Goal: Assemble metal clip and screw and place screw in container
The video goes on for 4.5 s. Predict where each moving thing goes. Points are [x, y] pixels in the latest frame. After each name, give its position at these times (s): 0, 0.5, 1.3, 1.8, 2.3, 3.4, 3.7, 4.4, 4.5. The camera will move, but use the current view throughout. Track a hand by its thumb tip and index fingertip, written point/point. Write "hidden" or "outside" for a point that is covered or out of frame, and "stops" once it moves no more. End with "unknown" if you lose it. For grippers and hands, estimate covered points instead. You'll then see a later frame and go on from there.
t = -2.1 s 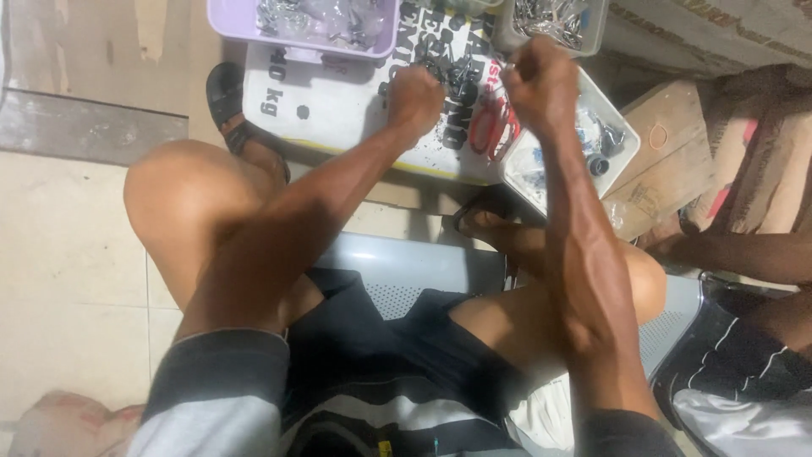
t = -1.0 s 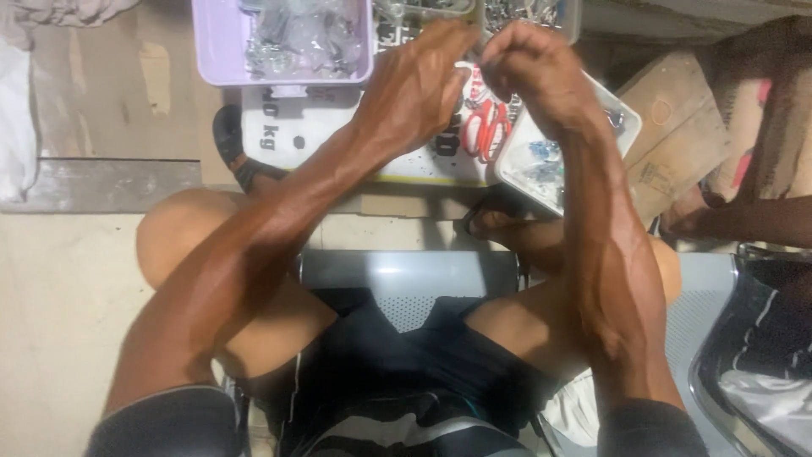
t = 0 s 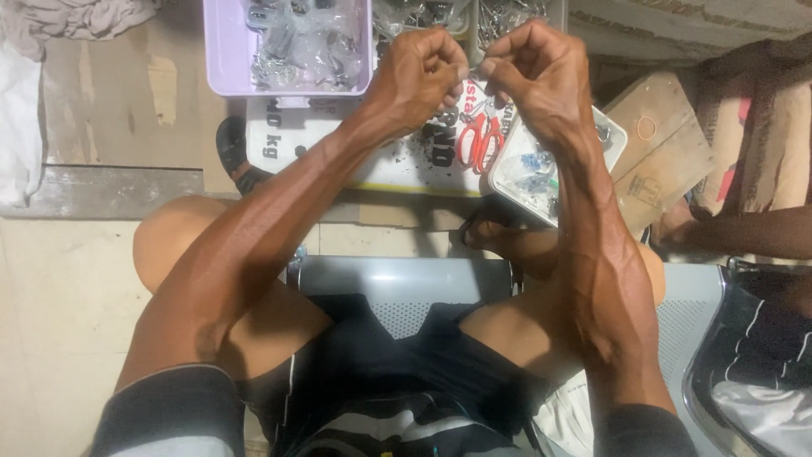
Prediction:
small metal screw: hidden hidden hidden hidden [436, 96] [466, 44] [470, 51] [468, 70] [470, 70]
left hand: [461, 67]/[462, 72] [450, 74]/[465, 73] [445, 105]/[448, 105] [428, 130]/[427, 123] [419, 87]/[416, 80] [444, 52]/[445, 53] [458, 52]/[464, 58] [454, 48]/[455, 55] [450, 54]/[452, 60]
right hand: [483, 63]/[492, 61] [485, 70]/[486, 70] [478, 76]/[478, 84] [470, 120]/[461, 133] [461, 102]/[455, 104] [477, 54]/[477, 34] [483, 60]/[488, 43] [473, 69]/[482, 74] [477, 71]/[482, 74]

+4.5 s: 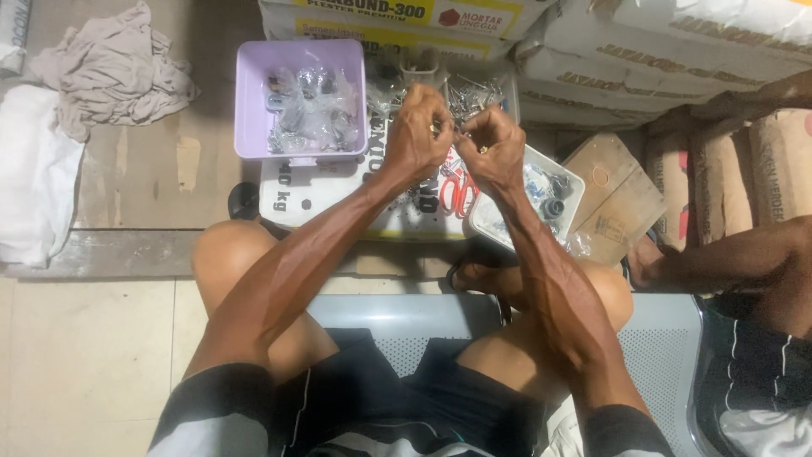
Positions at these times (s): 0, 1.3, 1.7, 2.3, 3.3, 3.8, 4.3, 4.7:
small metal screw: [458, 133] [437, 102] [438, 112] [453, 121] [439, 116] [445, 118] [450, 119] [441, 129]
left hand: [442, 123]/[443, 127] [434, 116]/[442, 120] [439, 119]/[447, 121] [441, 125]/[451, 118] [446, 111]/[442, 113] [426, 146]/[426, 154] [446, 128]/[453, 131] [435, 141]/[445, 136]
right hand: [464, 134]/[468, 135] [419, 173]/[418, 172] [412, 178]/[413, 176] [467, 111]/[468, 105] [447, 124]/[451, 123] [469, 135]/[474, 133] [429, 170]/[435, 166] [446, 167]/[448, 164]

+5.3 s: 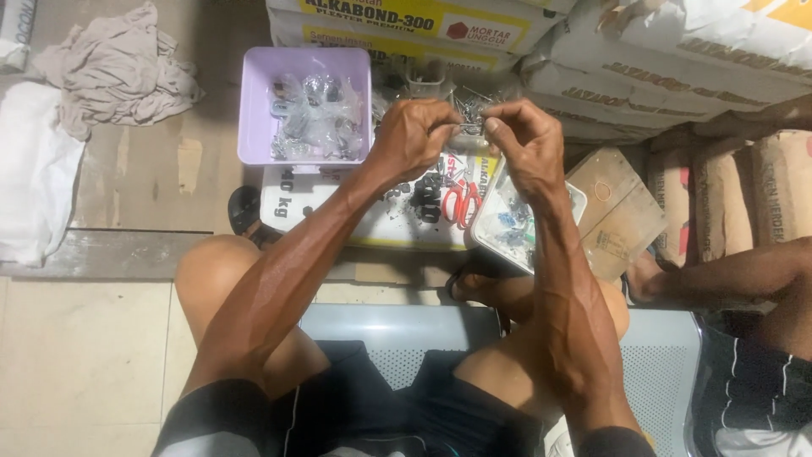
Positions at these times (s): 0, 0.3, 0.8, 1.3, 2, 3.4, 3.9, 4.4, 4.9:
small metal screw: [468, 124] [468, 114] [450, 110] [442, 111] [446, 128] hidden [431, 113] [432, 107] [446, 113]
left hand: [451, 124]/[456, 133] [449, 120]/[462, 128] [435, 108]/[444, 115] [438, 112]/[423, 133] [435, 129]/[445, 122] [428, 146]/[424, 156] [424, 123]/[430, 127] [425, 124]/[430, 126] [436, 111]/[440, 112]
right hand: [488, 122]/[486, 116] [479, 116]/[474, 104] [468, 121]/[470, 111] [435, 165]/[442, 167] [458, 142]/[455, 131] [449, 153]/[452, 147] [420, 179]/[425, 173] [419, 177]/[422, 178] [457, 124]/[457, 117]

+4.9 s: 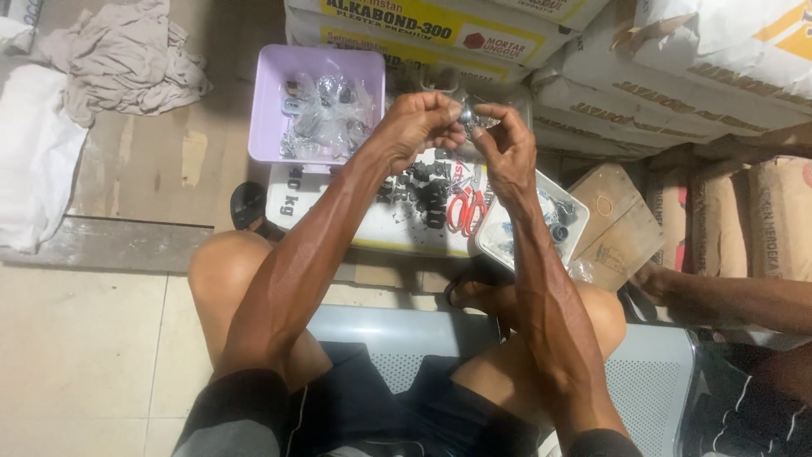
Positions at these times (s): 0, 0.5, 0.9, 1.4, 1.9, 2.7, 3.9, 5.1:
small dark metal clip: hidden hidden hidden hidden hidden [444, 149] [474, 117] [469, 147]
left hand: [455, 113]/[459, 114] [460, 121]/[458, 120] [459, 118]/[460, 117] [437, 132]/[435, 146] [442, 113]/[443, 125] [439, 118]/[444, 122] [464, 127]/[469, 129] [461, 162]/[461, 156]
right hand: [475, 127]/[475, 120] [472, 127]/[471, 127] [470, 132]/[469, 108] [478, 116]/[475, 124] [448, 178]/[452, 188] [431, 159]/[435, 160] [475, 122]/[480, 111] [471, 154]/[473, 153]

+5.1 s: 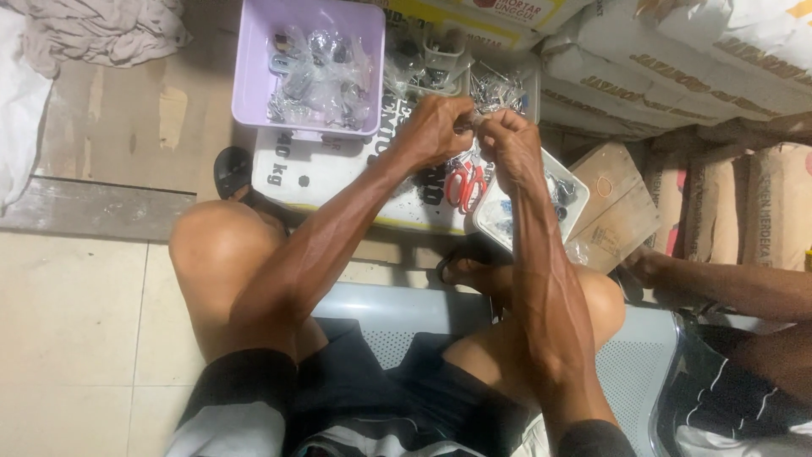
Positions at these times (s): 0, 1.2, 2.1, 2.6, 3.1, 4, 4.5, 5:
small dark metal clip: [477, 119] [468, 115] [478, 101] [486, 95] [490, 110] hidden hidden hidden
left hand: [467, 136]/[468, 128] [454, 111]/[458, 108] [479, 101]/[470, 100] [476, 107]/[474, 110] [418, 137]/[434, 134] [405, 143]/[409, 147] [407, 142]/[411, 143] [425, 130]/[426, 135]
right hand: [479, 126]/[482, 126] [481, 115]/[473, 104] [484, 99]/[481, 113] [482, 97]/[487, 104] [490, 117]/[492, 110] [441, 154]/[441, 155] [452, 141]/[451, 144] [477, 120]/[471, 127]

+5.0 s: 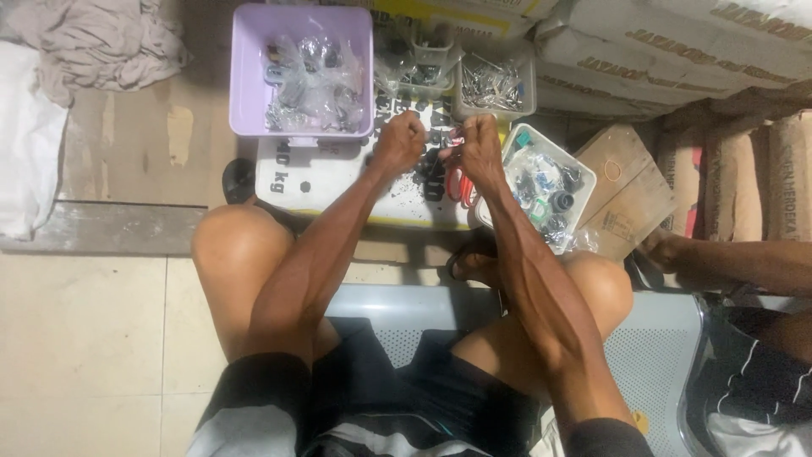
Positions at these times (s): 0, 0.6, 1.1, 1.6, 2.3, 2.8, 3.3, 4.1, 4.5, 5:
small dark metal clip: hidden [473, 86] [477, 96] [471, 85] [469, 89] [465, 73] [446, 84] hidden hidden hidden
left hand: [420, 132]/[422, 137] [455, 82]/[455, 76] [464, 78]/[465, 64] [458, 61]/[458, 52] [457, 81]/[468, 86] [451, 64]/[456, 64] [438, 83]/[444, 84] [416, 127]/[412, 129] [403, 156]/[405, 153] [404, 146]/[407, 149]
right hand: [469, 118]/[464, 125] [486, 85]/[487, 94] [486, 94]/[484, 109] [481, 84]/[475, 98] [476, 89]/[475, 100] [472, 72]/[478, 51] [448, 86]/[445, 80] [430, 163]/[439, 150] [421, 167]/[431, 155] [441, 140]/[438, 142]

